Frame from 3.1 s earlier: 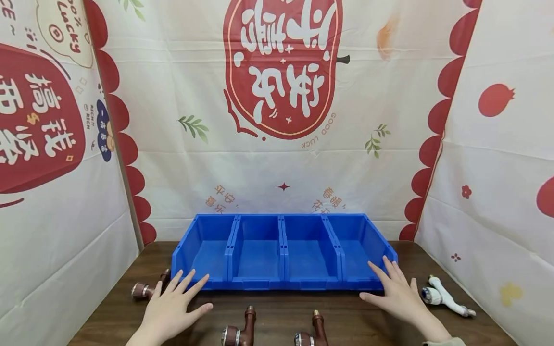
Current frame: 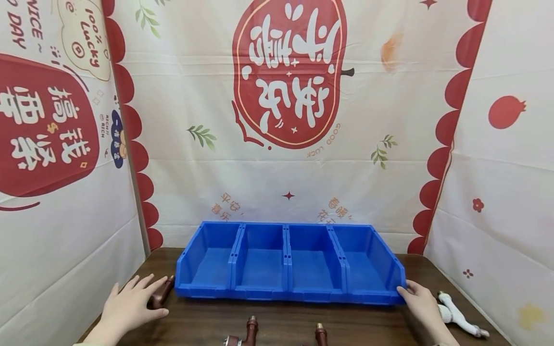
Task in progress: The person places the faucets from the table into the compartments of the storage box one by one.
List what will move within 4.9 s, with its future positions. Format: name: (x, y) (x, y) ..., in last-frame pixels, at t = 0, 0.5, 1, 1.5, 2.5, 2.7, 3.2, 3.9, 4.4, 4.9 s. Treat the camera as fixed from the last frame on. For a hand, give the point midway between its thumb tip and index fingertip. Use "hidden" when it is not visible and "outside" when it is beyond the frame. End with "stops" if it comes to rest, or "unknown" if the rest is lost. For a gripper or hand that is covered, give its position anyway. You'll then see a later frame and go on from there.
left hand: (177, 294) (173, 304) (173, 304) (173, 303) (176, 301) (176, 302) (175, 301) stops

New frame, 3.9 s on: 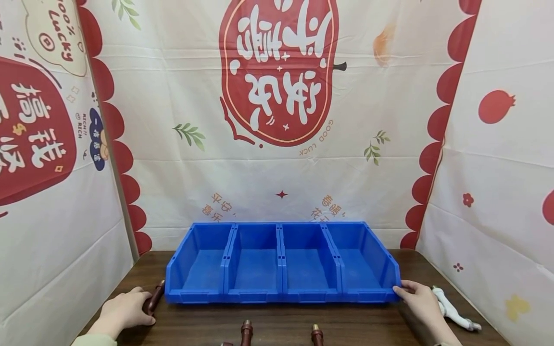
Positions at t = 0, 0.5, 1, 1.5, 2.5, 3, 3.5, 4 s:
brown faucet with brass tip: (150, 304) (151, 303) (151, 303) (150, 304) (148, 302) (145, 300) (144, 297) (140, 294)
left hand: (164, 311) (163, 311) (163, 312) (163, 314) (161, 312) (159, 309) (157, 306) (154, 303)

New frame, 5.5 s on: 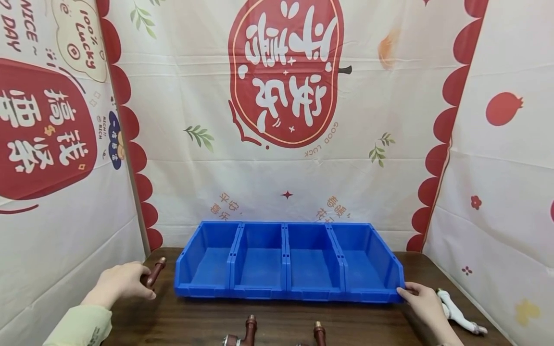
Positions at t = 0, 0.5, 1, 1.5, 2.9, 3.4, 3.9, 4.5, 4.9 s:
brown faucet with brass tip: (149, 280) (151, 276) (150, 274) (150, 271) (152, 262) (153, 259) (156, 254) stops
left hand: (163, 288) (164, 285) (163, 284) (163, 282) (166, 272) (167, 269) (169, 264) stops

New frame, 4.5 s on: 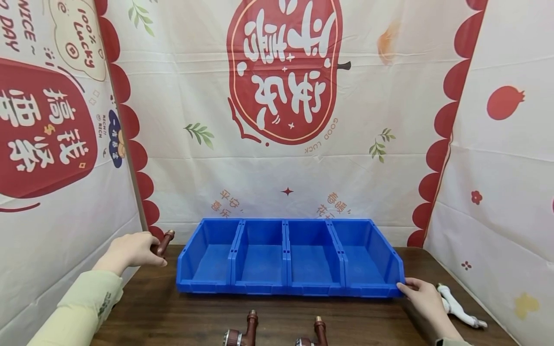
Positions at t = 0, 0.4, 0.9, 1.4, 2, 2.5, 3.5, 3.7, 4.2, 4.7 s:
brown faucet with brass tip: (158, 249) (160, 248) (162, 247) (166, 245) (169, 243) (173, 242) (181, 241) (182, 241) (186, 241) (189, 240)
left hand: (171, 260) (173, 259) (176, 259) (180, 257) (184, 256) (186, 254) (196, 252) (196, 252) (200, 252) (203, 252)

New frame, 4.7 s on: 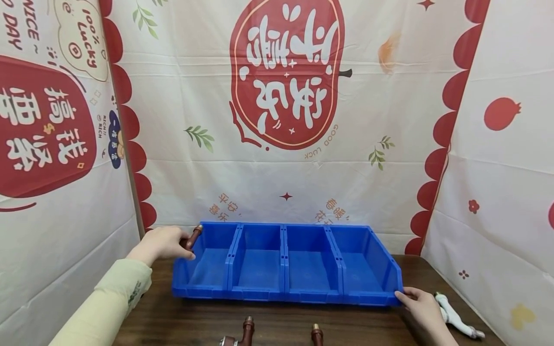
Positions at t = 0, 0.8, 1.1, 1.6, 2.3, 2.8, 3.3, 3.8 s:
brown faucet with brass tip: (187, 243) (192, 243) (196, 242) (198, 242) (202, 244) (205, 245) (209, 244) (212, 245)
left hand: (201, 255) (206, 253) (209, 253) (211, 253) (216, 254) (218, 255) (222, 254) (225, 254)

